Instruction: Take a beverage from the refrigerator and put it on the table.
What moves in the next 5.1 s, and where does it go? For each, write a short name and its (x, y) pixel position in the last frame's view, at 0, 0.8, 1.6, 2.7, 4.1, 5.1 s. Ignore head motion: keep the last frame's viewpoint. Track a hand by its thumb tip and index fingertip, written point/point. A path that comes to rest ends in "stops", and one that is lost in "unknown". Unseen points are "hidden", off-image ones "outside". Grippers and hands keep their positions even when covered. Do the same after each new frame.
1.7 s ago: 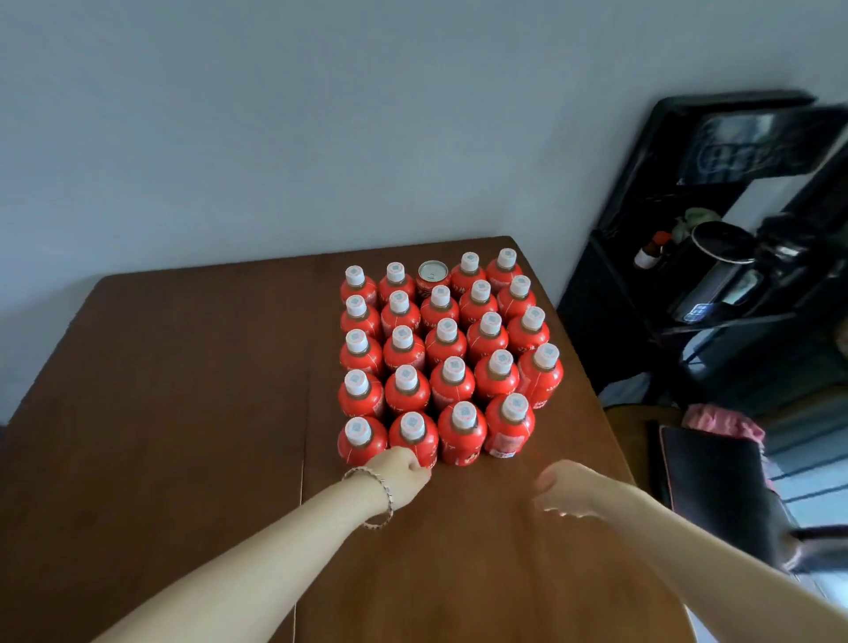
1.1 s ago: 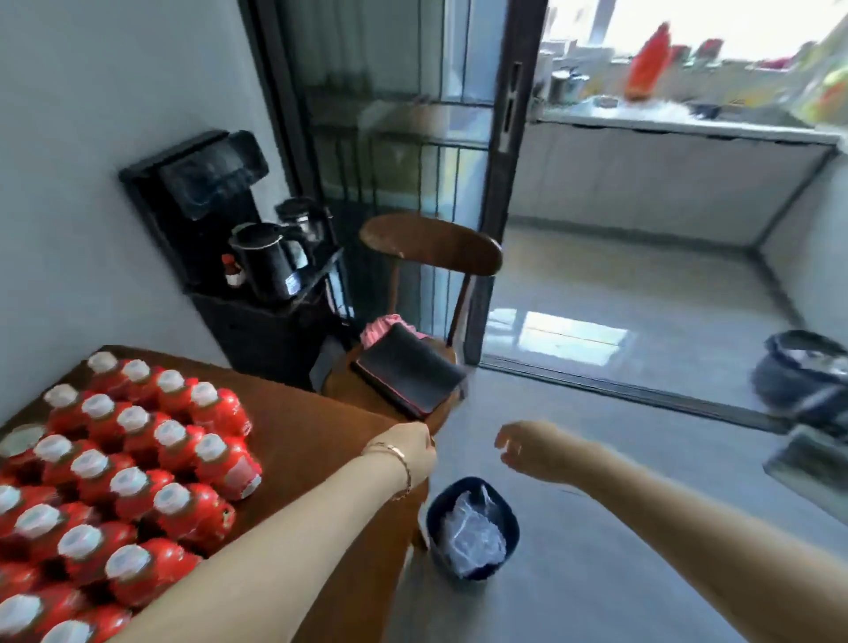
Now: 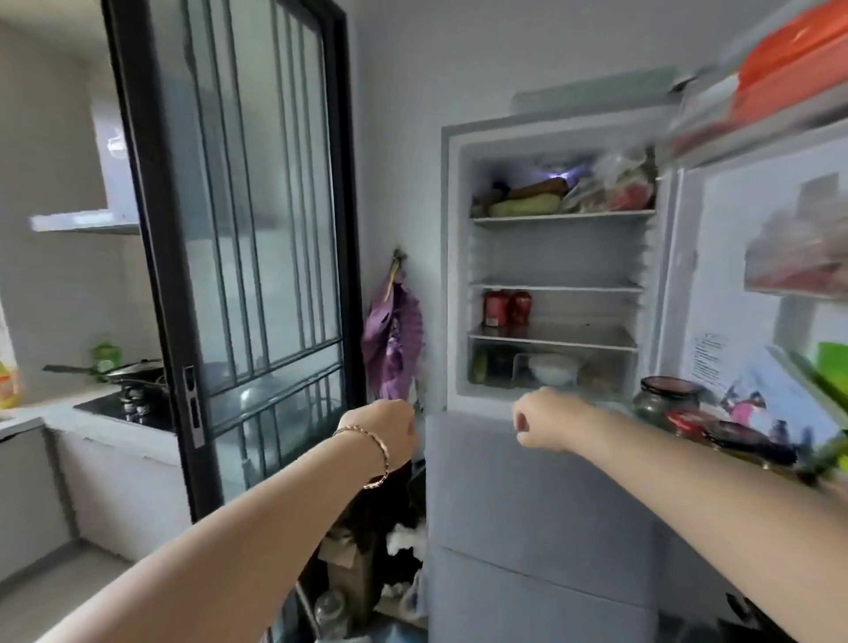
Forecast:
red juice bottle with white cap: (496, 309) (496, 309) (495, 312) (527, 321) (492, 341) (474, 342)
red juice bottle with white cap: (521, 309) (521, 309) (521, 309) (521, 309) (519, 309) (505, 328)
left hand: (410, 421)/(406, 429) (493, 324)/(493, 324) (489, 318)/(494, 312) (517, 295)/(517, 300) (501, 317)/(495, 321) (508, 304)/(491, 313)
right hand: (526, 433)/(523, 437) (518, 329)/(522, 326) (481, 320)/(500, 313) (518, 318)/(524, 322) (504, 317)/(523, 311) (494, 315)/(494, 310)

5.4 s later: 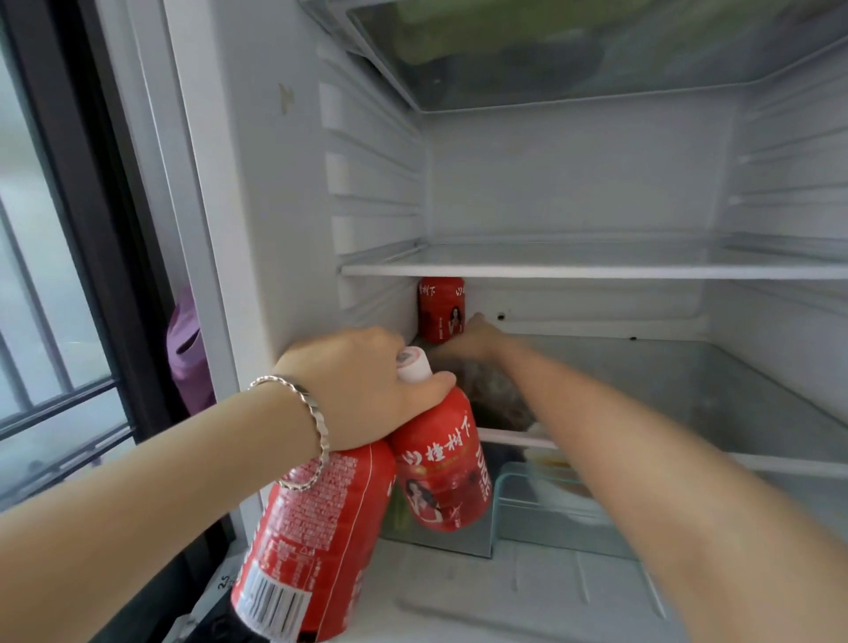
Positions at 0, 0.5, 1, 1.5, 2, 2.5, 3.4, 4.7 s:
red juice bottle with white cap: (322, 530) (319, 529) (312, 537) (290, 556) (290, 576) outside hidden hidden
red juice bottle with white cap: (439, 451) (430, 447) (425, 450) (415, 463) (420, 479) outside hidden hidden
red juice bottle with white cap: (441, 308) (439, 307) (428, 320) (498, 370) (501, 405) outside hidden hidden
left hand: (464, 368)/(403, 381) (461, 368)/(404, 380) (463, 375)/(408, 374) (465, 389)/(409, 387) (465, 405)/(407, 407) (432, 604)/(355, 576) unknown
right hand: (417, 366)/(457, 334) (419, 324)/(467, 303) (402, 338)/(441, 302) (456, 392)/(505, 325) (481, 333)/(516, 346) (446, 453)/(486, 462) unknown

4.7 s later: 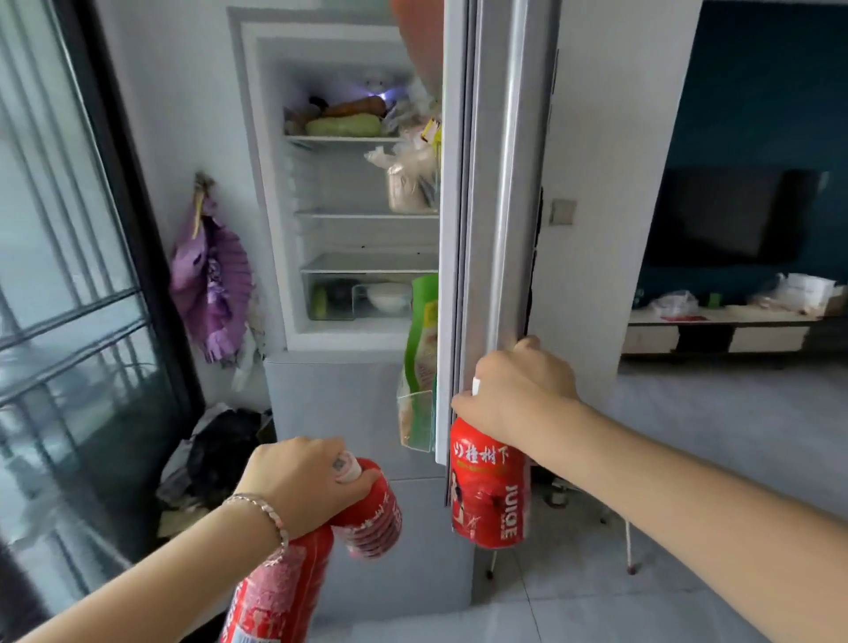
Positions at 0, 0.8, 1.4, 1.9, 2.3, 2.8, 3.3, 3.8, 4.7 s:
red juice bottle with white cap: (278, 583) (32, 430) (106, 360) (98, 357) outside outside hidden hidden hidden
red juice bottle with white cap: (366, 509) (116, 389) (157, 333) (149, 325) (72, 404) outside hidden hidden hidden
red juice bottle with white cap: (489, 475) (211, 367) (255, 314) (220, 315) (156, 366) outside hidden hidden hidden
gray refrigerator door with magnets: (477, 232) (234, 190) (276, 187) (235, 190) (235, 190) hidden hidden hidden hidden
left hand: (383, 457)/(339, 463) (139, 356)/(111, 366) (170, 309)/(144, 320) (164, 300)/(136, 309) (90, 367)/(53, 381) outside unknown
right hand: (449, 384)/(480, 371) (186, 317)/(214, 302) (228, 282)/(239, 273) (205, 281)/(224, 284) (132, 329)/(154, 329) outside unknown

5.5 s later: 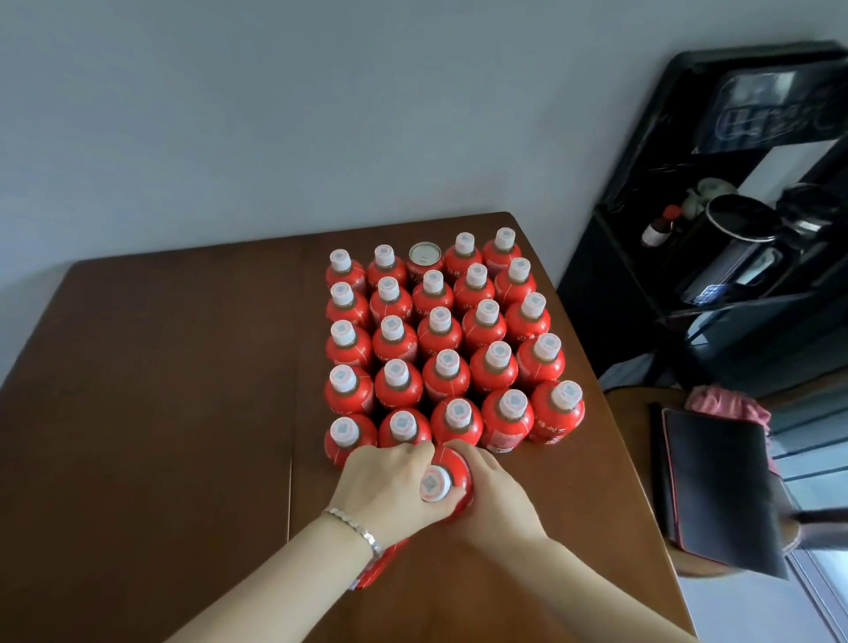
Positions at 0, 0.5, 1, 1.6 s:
red juice bottle with white cap: (375, 559) (338, 498) (355, 498) (353, 500)
red juice bottle with white cap: (447, 481) (417, 497) stops
left hand: (467, 474)/(425, 466) (362, 508)/(346, 463) (383, 505)/(360, 476) (379, 517)/(344, 463)
right hand: (425, 514)/(434, 450) (388, 531)/(421, 477) (384, 526)/(421, 474) (401, 551)/(434, 499)

